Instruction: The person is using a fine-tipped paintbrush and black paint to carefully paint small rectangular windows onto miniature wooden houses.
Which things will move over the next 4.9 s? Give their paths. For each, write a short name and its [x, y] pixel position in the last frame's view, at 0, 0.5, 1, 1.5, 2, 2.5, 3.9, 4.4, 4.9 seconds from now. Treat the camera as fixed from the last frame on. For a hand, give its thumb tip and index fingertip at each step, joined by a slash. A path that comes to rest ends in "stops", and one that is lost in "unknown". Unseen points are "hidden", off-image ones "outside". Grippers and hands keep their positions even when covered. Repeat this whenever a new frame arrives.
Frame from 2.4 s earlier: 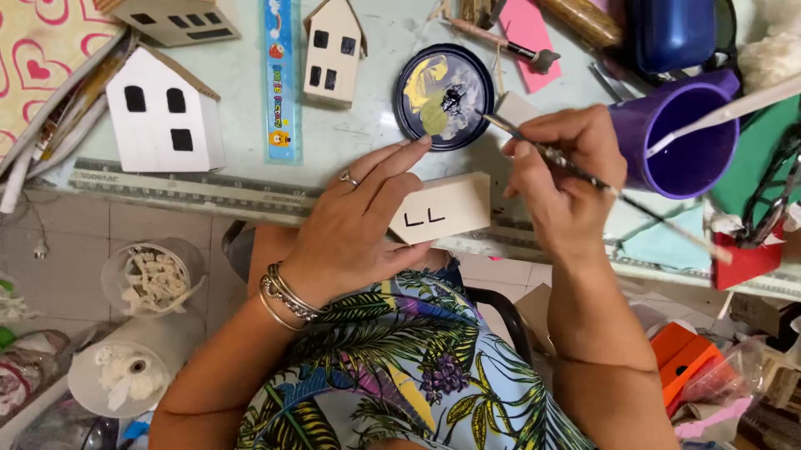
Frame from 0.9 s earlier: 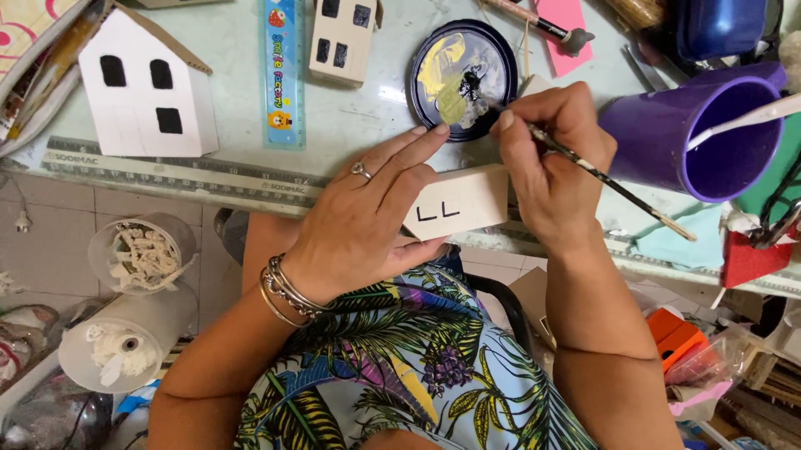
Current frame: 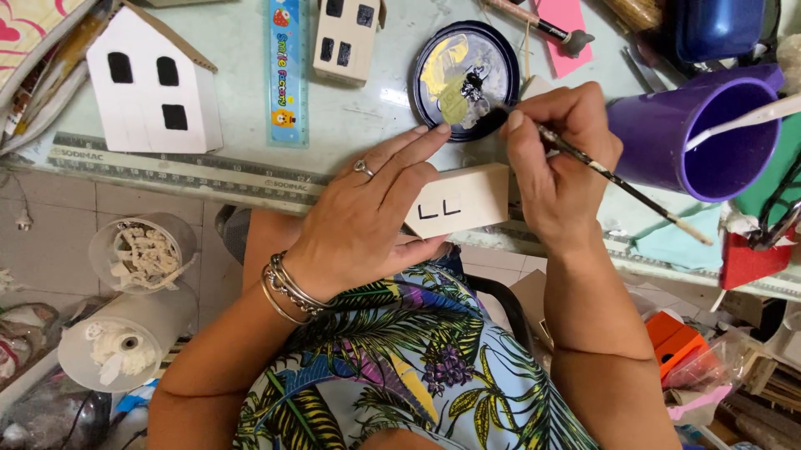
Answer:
fine-tipped paintbrush: [598, 169] [592, 166] [600, 165] [619, 265] [496, 296] stops
beige wooden house block with two windows: [459, 200] [460, 200] [460, 199] [460, 179] [459, 172] stops
left hand: [448, 237]/[433, 178] [446, 237]/[432, 178] [446, 235]/[433, 178] [438, 221]/[431, 165] [426, 211]/[430, 159] [429, 208]/[431, 159] stops
right hand: [519, 110]/[528, 123] [510, 111]/[521, 124] [518, 109]/[528, 125] [577, 199]/[573, 198] [452, 242]/[483, 253] [448, 238]/[478, 247] stops

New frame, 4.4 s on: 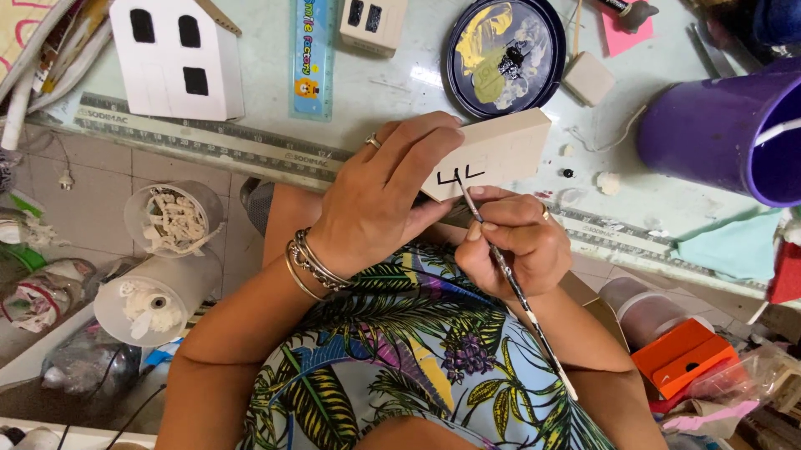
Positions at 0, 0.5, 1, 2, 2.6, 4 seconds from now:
fine-tipped paintbrush: [516, 285] [514, 283] [516, 285] [534, 290] [540, 276] [543, 280]
right hand: [470, 223]/[497, 236] [472, 221]/[497, 233] [470, 227]/[498, 236] [492, 240]/[495, 248] [500, 218]/[525, 229] [498, 220]/[521, 229]

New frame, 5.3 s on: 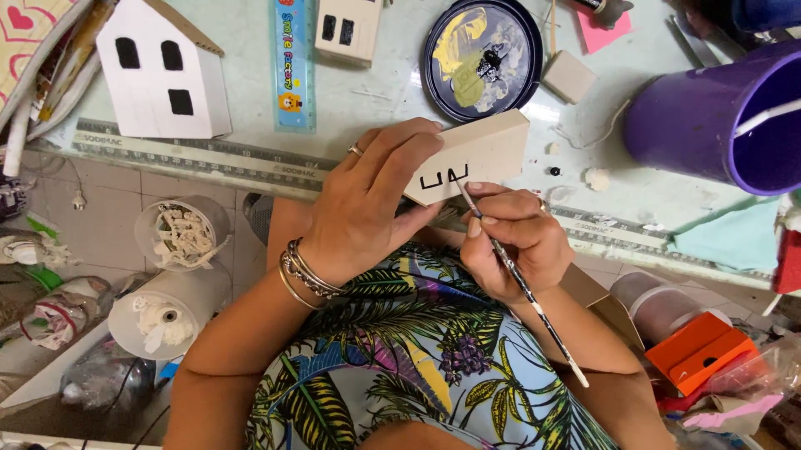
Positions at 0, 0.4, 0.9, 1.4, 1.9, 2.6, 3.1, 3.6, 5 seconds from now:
fine-tipped paintbrush: [518, 278] [519, 278] [524, 277] [529, 278] [522, 278] [528, 278] [545, 281] [571, 279] [547, 280]
right hand: [468, 226]/[493, 229] [470, 224]/[492, 229] [477, 224]/[501, 228] [482, 218]/[504, 225] [470, 224]/[492, 227] [479, 221]/[501, 228] [496, 230]/[513, 231] [501, 225]/[511, 223] [485, 218]/[510, 222]

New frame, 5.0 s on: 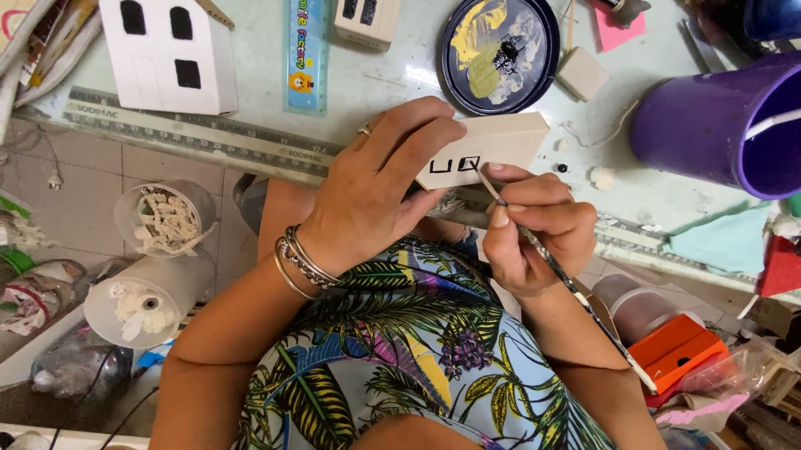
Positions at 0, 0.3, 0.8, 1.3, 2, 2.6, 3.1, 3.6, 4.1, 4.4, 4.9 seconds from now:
fine-tipped paintbrush: [562, 276] [558, 276] [560, 275] [586, 267] [587, 269] [583, 267] [578, 267] [583, 269] [561, 274] stops
right hand: [500, 212]/[526, 217] [490, 207]/[515, 214] [494, 209]/[515, 217] [505, 206]/[533, 215] [513, 209]/[542, 215] [515, 199]/[542, 211] [510, 197]/[533, 208] [519, 201]/[547, 214] [504, 203]/[527, 217] [507, 205]/[533, 220] [499, 203]/[522, 214]

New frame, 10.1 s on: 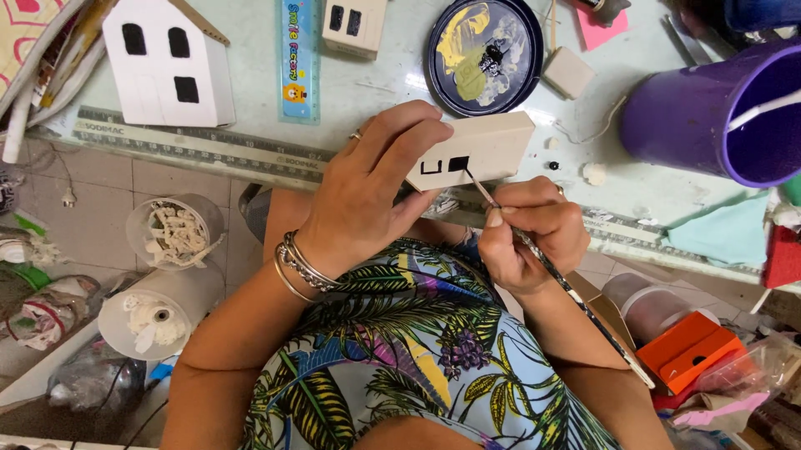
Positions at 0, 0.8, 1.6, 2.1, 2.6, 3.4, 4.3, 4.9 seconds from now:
fine-tipped paintbrush: [557, 276] outside [616, 152] [606, 141] [602, 137] [603, 136] [618, 137] [592, 277]
left hand: [441, 177]/[443, 129] [436, 188]/[439, 128] [436, 193]/[432, 133] stops
right hand: [493, 208]/[518, 221] [788, 123]/[784, 128] [549, 101]/[544, 111] [535, 94]/[532, 102] [528, 90]/[531, 93] [525, 91]/[531, 96] [546, 89]/[548, 93] [537, 211]/[562, 216]

